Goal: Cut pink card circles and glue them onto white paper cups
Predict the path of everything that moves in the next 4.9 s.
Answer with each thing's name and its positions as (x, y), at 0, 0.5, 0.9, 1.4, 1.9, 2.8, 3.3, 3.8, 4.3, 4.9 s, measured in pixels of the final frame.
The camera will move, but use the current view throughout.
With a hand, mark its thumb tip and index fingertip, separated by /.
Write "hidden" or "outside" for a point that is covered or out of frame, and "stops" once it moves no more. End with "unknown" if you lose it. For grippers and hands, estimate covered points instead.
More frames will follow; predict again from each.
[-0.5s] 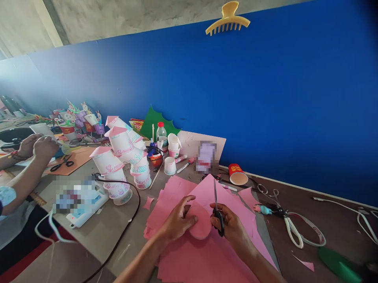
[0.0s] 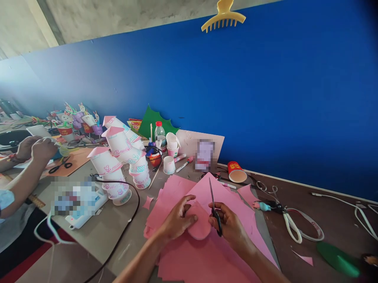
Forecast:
pink card circle: (199, 221) (206, 207) (202, 206) (200, 206) (202, 213) (193, 199) (193, 197) (195, 201) stops
black-handled scissors: (214, 211) (227, 204) (220, 206) (224, 203) (221, 204) (218, 209) (208, 218) (210, 212) stops
left hand: (201, 218)/(197, 198) (200, 211)/(202, 205) (204, 212)/(203, 208) (201, 210)/(196, 208) (202, 214)/(202, 204) (196, 202)/(194, 200) (196, 203)/(191, 204) (200, 202)/(194, 204) (196, 203)/(193, 204) (196, 205)/(193, 204)
right hand: (207, 216)/(209, 207) (217, 207)/(222, 200) (211, 210)/(216, 201) (218, 208)/(218, 200) (213, 207)/(217, 197) (215, 211)/(211, 206) (205, 221)/(200, 219) (205, 218)/(201, 217) (207, 217)/(202, 216) (207, 216)/(202, 216)

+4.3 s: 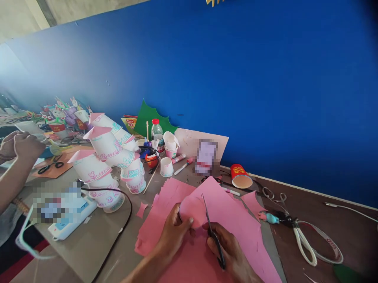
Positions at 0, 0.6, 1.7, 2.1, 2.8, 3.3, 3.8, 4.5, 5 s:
pink card circle: (193, 211) (194, 212) (192, 211) (190, 211) (185, 210) (184, 211) (182, 209) (190, 215) (190, 216)
left hand: (195, 216)/(192, 216) (195, 219)/(192, 217) (189, 216)/(188, 217) (187, 216)/(187, 217) (182, 210)/(178, 216) (180, 208)/(177, 216) (179, 207)/(172, 216) (185, 213)/(179, 220) (184, 214)/(179, 220)
right hand: (207, 235)/(201, 230) (207, 234)/(202, 230) (204, 234)/(202, 234) (205, 235)/(202, 235) (202, 241)/(201, 237) (202, 243)/(200, 238) (209, 238)/(203, 234) (208, 236)/(202, 236) (207, 237)/(203, 238)

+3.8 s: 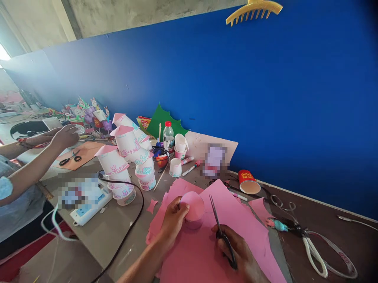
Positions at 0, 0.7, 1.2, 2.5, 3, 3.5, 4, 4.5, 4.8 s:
pink card circle: (193, 206) (199, 212) (200, 213) (196, 208) (199, 210) (200, 211) (199, 211) (198, 208) (198, 207)
left hand: (190, 204)/(182, 211) (195, 210)/(188, 215) (194, 211)/(189, 216) (193, 208)/(187, 212) (195, 212)/(189, 215) (197, 213)/(190, 216) (197, 213)/(190, 216) (195, 209)/(191, 213) (196, 211)/(192, 213)

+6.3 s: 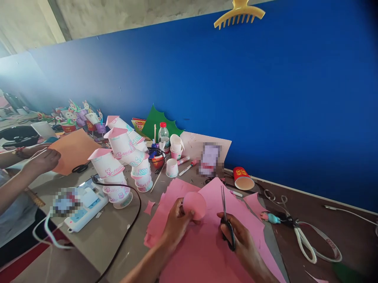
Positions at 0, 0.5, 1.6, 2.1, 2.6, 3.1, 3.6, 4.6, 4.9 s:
black-handled scissors: (226, 218) (216, 227) (213, 230) (211, 233) stops
left hand: (196, 209)/(193, 203) (195, 207)/(191, 208) (193, 205)/(192, 207) (194, 207)/(195, 206) (195, 208)/(192, 213) stops
right hand: (222, 221)/(217, 217) (213, 232)/(208, 228) (210, 236)/(206, 236) (208, 241)/(205, 239) (208, 242)/(205, 241) (207, 243)/(205, 242) stops

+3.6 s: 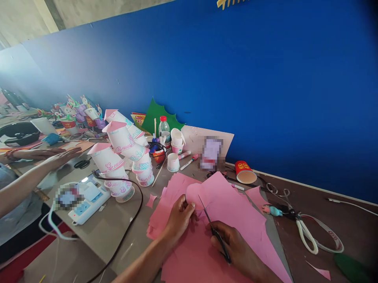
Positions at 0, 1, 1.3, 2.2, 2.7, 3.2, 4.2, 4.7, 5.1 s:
pink card circle: (198, 197) (197, 196) (197, 196) (197, 196) (196, 195) (196, 196) (196, 196) (191, 191) (189, 190)
left hand: (196, 202)/(192, 208) (196, 201)/(192, 207) (196, 202)/(192, 208) (195, 200)/(191, 207) (195, 201)/(189, 208) (195, 201)/(190, 207) (194, 201)/(189, 207) (190, 197)/(188, 204) (189, 196)/(186, 203)
right hand: (208, 235)/(205, 232) (208, 237)/(205, 233) (208, 238)/(205, 233) (210, 237)/(204, 231) (210, 237)/(204, 230) (210, 237)/(204, 230) (210, 238)/(204, 230) (211, 240)/(206, 233) (214, 232)/(211, 224)

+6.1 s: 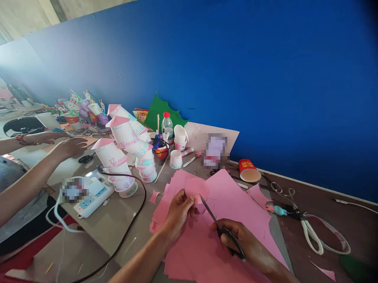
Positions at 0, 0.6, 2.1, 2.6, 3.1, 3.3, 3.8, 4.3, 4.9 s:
pink card circle: (197, 190) (197, 191) (194, 189) (197, 193) (207, 201) (204, 203) (201, 202) (199, 197) (195, 195)
black-handled scissors: (218, 225) (216, 224) (226, 209) (215, 215) (217, 221) stops
left hand: (197, 196)/(194, 202) (198, 197)/(195, 203) (195, 194)/(191, 201) (196, 197)/(193, 204) (207, 208)/(201, 210) (208, 209)/(203, 207) (207, 205)/(202, 219) (204, 204)/(200, 209) (198, 198)/(196, 203)
right hand: (221, 233)/(213, 236) (214, 231)/(211, 233) (229, 220)/(226, 206) (229, 225)/(223, 212) (215, 205)/(218, 214) (211, 204)/(214, 215) (213, 207)/(209, 209) (223, 190)/(219, 188) (183, 156)/(182, 153)

